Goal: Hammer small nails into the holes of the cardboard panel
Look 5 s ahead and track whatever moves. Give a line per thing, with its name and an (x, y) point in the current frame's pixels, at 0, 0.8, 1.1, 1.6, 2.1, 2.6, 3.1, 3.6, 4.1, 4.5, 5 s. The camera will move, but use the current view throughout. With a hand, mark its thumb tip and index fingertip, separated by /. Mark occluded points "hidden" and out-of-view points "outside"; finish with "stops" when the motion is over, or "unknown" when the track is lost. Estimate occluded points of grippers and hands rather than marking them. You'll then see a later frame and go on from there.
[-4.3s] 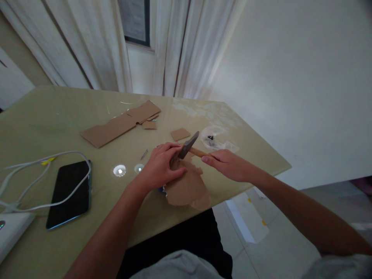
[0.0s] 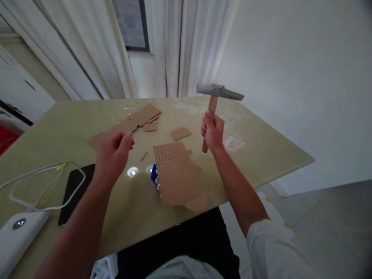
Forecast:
hammer with wooden handle: (212, 109) (222, 115) (218, 116) (209, 116) (194, 127) (191, 139) (190, 140) (190, 139) (189, 139) (194, 124) (219, 110)
small metal nail: (144, 155) (144, 155) (144, 155) (144, 155) (144, 155) (144, 155) (144, 155) (144, 155) (142, 151) (133, 143) (151, 142)
left hand: (128, 139)/(137, 148) (145, 154)/(142, 158) (141, 154)/(139, 157) (139, 155)/(137, 159) (137, 156)/(136, 158) (138, 155)/(137, 158) (138, 155)/(138, 158) (138, 155)/(138, 158) (139, 154)/(138, 156) (132, 145)/(130, 148) (150, 139)/(146, 140)
right hand: (207, 110)/(206, 126) (218, 117)/(212, 132) (215, 118)/(210, 132) (199, 121)/(202, 134) (186, 129)/(196, 139) (184, 141)/(193, 146) (183, 141)/(193, 147) (184, 141)/(192, 147) (183, 141)/(193, 148) (190, 129)/(197, 140) (210, 118)/(207, 131)

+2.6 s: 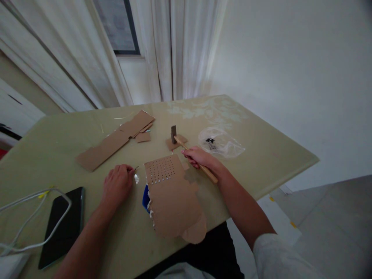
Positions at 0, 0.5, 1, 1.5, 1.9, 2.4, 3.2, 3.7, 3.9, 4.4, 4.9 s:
hammer with wooden handle: (186, 149) (185, 150) (185, 149) (185, 150) (188, 135) (213, 119) (216, 124) stops
small metal nail: (136, 168) (136, 168) (136, 168) (135, 166) (123, 160) (140, 162) (172, 173) stops
left hand: (131, 170)/(131, 172) (131, 170)/(132, 173) (131, 171)/(132, 173) (131, 169)/(131, 172) (122, 163)/(120, 165) (137, 159)/(135, 159) (168, 173)/(170, 172) stops
right hand: (180, 151)/(189, 157) (178, 152)/(189, 158) (179, 151)/(189, 158) (179, 152)/(189, 159) (184, 141)/(193, 152) (204, 130)/(202, 142) (202, 129)/(206, 144) (201, 130)/(204, 145) stops

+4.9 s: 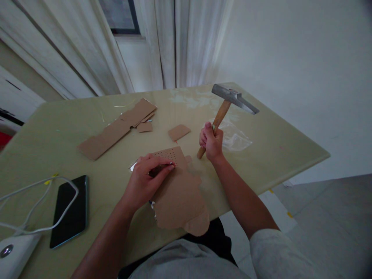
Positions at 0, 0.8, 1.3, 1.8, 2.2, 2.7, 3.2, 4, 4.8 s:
hammer with wooden handle: (221, 115) (221, 114) (220, 115) (216, 118) (206, 151) (202, 147) (195, 157) (196, 157) (198, 157)
left hand: (171, 165)/(173, 165) (170, 165)/(173, 165) (171, 166)/(173, 165) (174, 167)/(176, 166) (175, 165)/(179, 166) (175, 166)/(179, 166) (175, 166)/(179, 167) (176, 167)/(179, 168) (181, 173)/(179, 157)
right hand: (207, 121)/(208, 139) (207, 121)/(208, 138) (206, 121)/(207, 137) (211, 123)/(206, 127) (208, 160)/(214, 165) (204, 160)/(214, 165) (201, 166)/(211, 170) (202, 167)/(211, 172) (204, 168)/(211, 172)

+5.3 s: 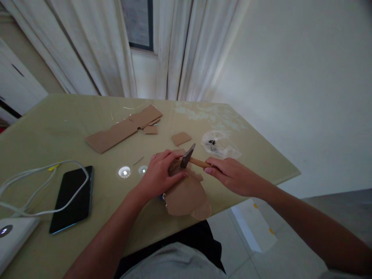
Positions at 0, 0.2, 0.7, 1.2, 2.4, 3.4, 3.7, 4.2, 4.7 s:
hammer with wooden handle: (199, 163) (199, 162) (196, 164) (197, 164) (224, 118) (227, 129) stops
perforated cardboard panel: (184, 187) (184, 187) (184, 187) (185, 187) (179, 190) (178, 193) (180, 192) (179, 187) (180, 187)
blue support block: (162, 197) (162, 197) (162, 197) (162, 197) (162, 197) (157, 178) (158, 177) (158, 181) (158, 182)
left hand: (185, 172)/(185, 157) (184, 172)/(184, 158) (183, 168)/(183, 163) (183, 168)/(183, 164) (159, 143)/(157, 140) (170, 151)/(169, 159) (171, 152)/(170, 161) (170, 154)/(171, 159) (172, 156)/(171, 162)
right hand: (204, 169)/(209, 174) (203, 168)/(208, 173) (202, 170)/(209, 176) (202, 170)/(208, 176) (223, 119)/(214, 128) (225, 132)/(217, 136) (224, 131)/(216, 136) (223, 131)/(216, 141) (223, 130)/(216, 141)

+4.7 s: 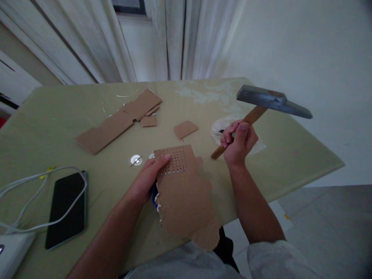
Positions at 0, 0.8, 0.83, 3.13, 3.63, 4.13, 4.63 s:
perforated cardboard panel: (184, 195) (184, 195) (184, 195) hidden (181, 204) (183, 211) (183, 211)
blue support block: (155, 195) (155, 196) (155, 196) hidden (152, 210) (154, 220) (154, 220)

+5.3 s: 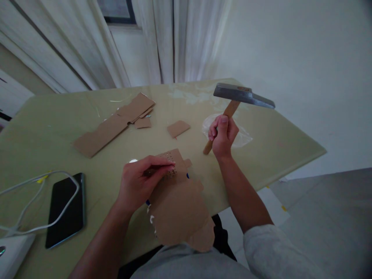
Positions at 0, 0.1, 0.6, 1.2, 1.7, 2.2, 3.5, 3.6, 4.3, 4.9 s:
small metal nail: (174, 166) (175, 165) (178, 169) (178, 170) (178, 170) (178, 170) (180, 170) (180, 170) (181, 171) (182, 173)
left hand: (170, 165)/(170, 164) (170, 166)/(171, 165) (172, 169)/(176, 171) (170, 168)/(175, 172) (170, 169)/(175, 173) (170, 169)/(175, 172) (176, 171)/(176, 167) (176, 172)/(177, 169) (178, 172)/(177, 171) (180, 173)/(177, 173)

